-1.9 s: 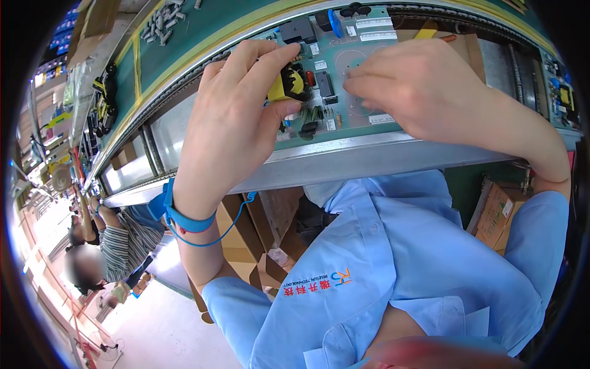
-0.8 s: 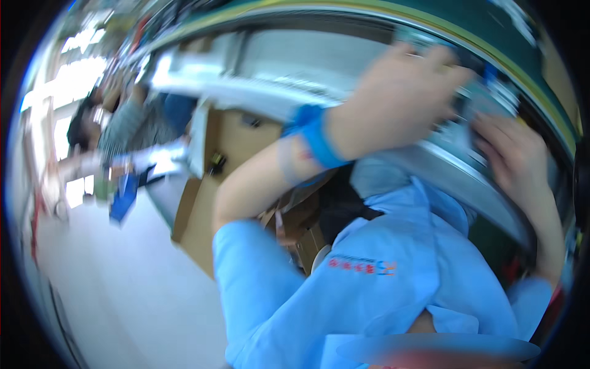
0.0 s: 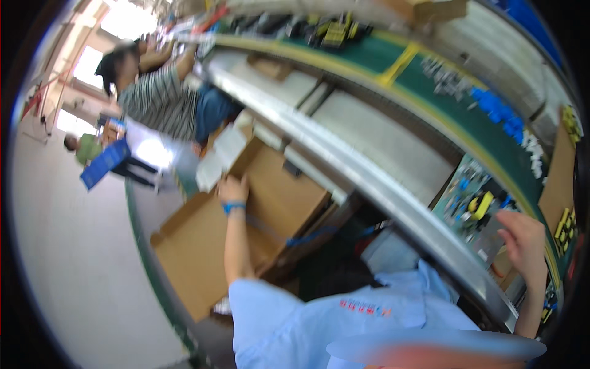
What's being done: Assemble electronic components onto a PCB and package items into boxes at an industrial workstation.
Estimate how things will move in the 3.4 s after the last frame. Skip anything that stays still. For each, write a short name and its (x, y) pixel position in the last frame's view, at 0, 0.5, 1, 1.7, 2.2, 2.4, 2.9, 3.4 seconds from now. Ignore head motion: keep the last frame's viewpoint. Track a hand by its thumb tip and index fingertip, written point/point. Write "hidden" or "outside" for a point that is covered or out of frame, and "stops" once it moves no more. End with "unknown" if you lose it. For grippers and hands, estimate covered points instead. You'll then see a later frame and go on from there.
black cylindrical capacitor: (291, 168) (291, 168) (291, 168) (294, 161) (280, 162) (395, 236) (490, 273) (514, 234)
black cylindrical capacitor: (240, 181) (248, 177) (273, 164) (268, 169) (263, 176) (361, 228) (442, 281) (452, 285)
black cylindrical capacitor: hidden hidden (284, 180) (298, 181) (279, 197) (364, 275) (422, 313) (433, 308)
left hand: (245, 177)/(232, 182) (255, 179)/(242, 181) (282, 164)/(270, 165) (306, 171)/(288, 158) (272, 175)/(274, 157) (380, 266)/(389, 213) (451, 306)/(456, 285) (464, 279)/(464, 278)
right hand: (508, 227)/(509, 212) (502, 220)/(506, 210) (505, 228)/(509, 218) (513, 215)/(510, 202) (510, 221)/(515, 200) (465, 269)/(476, 234) (477, 294)/(493, 266) (516, 242)/(518, 225)

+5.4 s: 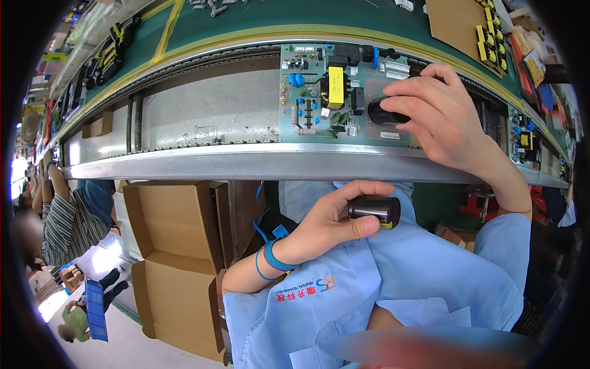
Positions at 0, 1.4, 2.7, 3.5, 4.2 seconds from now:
yellow and black transformer: (336, 86) (336, 86) (472, 118) (504, 130) (534, 146)
green circuit board: (347, 94) (347, 94) (479, 120) (503, 130) (528, 142)
green circuit board with large capacitors: (525, 140) (525, 140) (529, 142) (531, 145) (544, 152)
black cylindrical capacitor: hidden (411, 92) (507, 125) (525, 137) hidden
black cylindrical capacitor: (387, 111) (385, 116) (494, 140) (517, 149) hidden
black cylindrical capacitor: (373, 210) (420, 121) (509, 145) (527, 154) hidden
left hand: (382, 229)/(388, 189) (281, 140)/(253, 106) (369, 139)/(377, 101) (368, 144)/(374, 109) (367, 149)/(373, 123)
right hand: (405, 125)/(394, 107) (423, 137)/(428, 109) (428, 155)/(427, 143) (468, 150)/(467, 143) (509, 148)/(509, 147)

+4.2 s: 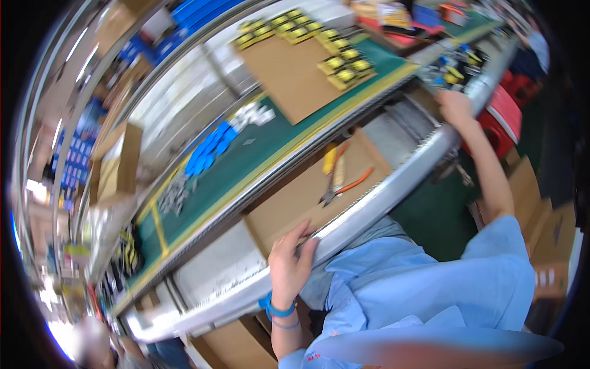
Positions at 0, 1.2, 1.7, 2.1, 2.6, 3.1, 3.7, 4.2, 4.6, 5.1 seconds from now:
empty cardboard box with hinged lid: (235, 346) (235, 346) (235, 346) (235, 346) (235, 346) outside outside (197, 278) (204, 304) (196, 359)
left hand: (311, 241)/(303, 223) (319, 321)/(312, 321) (367, 347)/(380, 346) (374, 352)/(377, 349) (274, 350)/(291, 336) (264, 368)/(259, 356) outside (288, 356)/(278, 348) outside/(268, 363) outside
right hand: (444, 103)/(443, 102) (349, 144)/(354, 139) (314, 222)/(308, 222) (329, 213)/(323, 214) (312, 217)/(302, 224) (332, 238)/(319, 249) (270, 238)/(241, 250) (145, 221)/(144, 223) (172, 235)/(169, 233) (176, 275)/(176, 270)

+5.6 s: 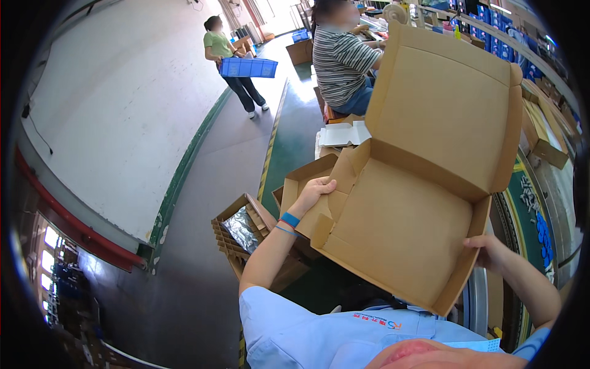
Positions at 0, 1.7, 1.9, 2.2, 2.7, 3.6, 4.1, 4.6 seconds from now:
empty cardboard box with hinged lid: (424, 180) (243, 161) (188, 183) (122, 311) (251, 318) (256, 318) (256, 318) hidden
carton with dividers and foil: (249, 238) (249, 238) (249, 238) (249, 238) (249, 238) (261, 242) (264, 236) (263, 240)
left hand: (334, 181)/(343, 182) (184, 218)/(185, 207) (154, 219)/(161, 218) (155, 315)/(151, 321) (219, 328)/(218, 329) (272, 267)/(270, 273) (272, 268)/(272, 269) (267, 271)/(267, 273)
right hand: (465, 243)/(460, 238) (401, 178)/(385, 180) (414, 195)/(414, 179) (427, 222)/(421, 210) (437, 224)/(431, 212) (440, 238)/(433, 227) (437, 246)/(433, 235) (435, 254)/(430, 243)

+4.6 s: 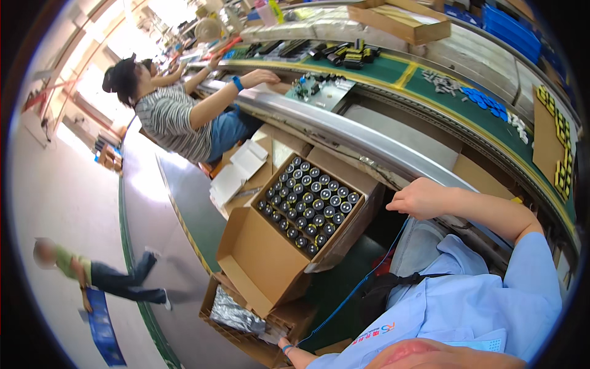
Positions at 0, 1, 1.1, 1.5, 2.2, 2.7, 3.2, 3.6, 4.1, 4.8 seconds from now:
green circuit board: (320, 90) (316, 98) (314, 100) (322, 101) (434, 143) (482, 171) stops
blue disc varistor: hidden hidden hidden hidden hidden (504, 107) (509, 156) stops
left hand: (283, 334)/(285, 334) (268, 103)/(255, 105) (269, 99)/(257, 102) (283, 99)/(274, 101) (386, 129)/(379, 135) (452, 169)/(445, 164) (458, 173)/(450, 167) unknown
right hand: (406, 212)/(392, 207) (512, 146)/(510, 124) (512, 147)/(510, 125) (508, 136)/(504, 123) (492, 120)/(490, 109) (510, 125)/(505, 116) (515, 178)/(511, 166) (515, 175)/(512, 167) (514, 174)/(510, 166) (514, 169)/(511, 167)

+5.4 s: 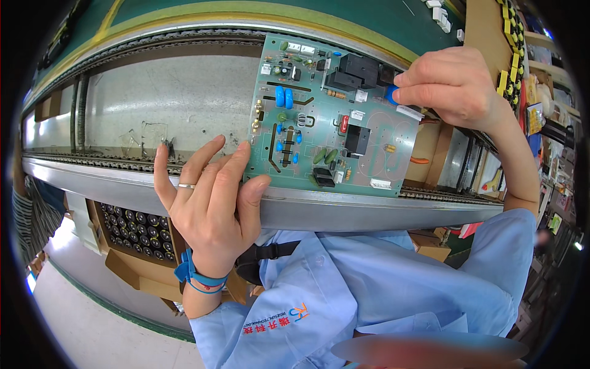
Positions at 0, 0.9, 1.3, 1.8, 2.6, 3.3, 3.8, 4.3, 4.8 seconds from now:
blue disc varistor: (392, 95) (404, 91) stops
small white connector: hidden outside (409, 30) (338, 156) (321, 148) (322, 148) (318, 152) stops
left hand: (265, 171)/(244, 148) (249, 164)/(245, 151) outside outside unknown
right hand: (415, 94)/(408, 95) outside (427, 36)/(420, 27) (361, 158)/(341, 159) (346, 150)/(334, 151) (345, 149)/(336, 149) (312, 76)/(303, 55) outside outside

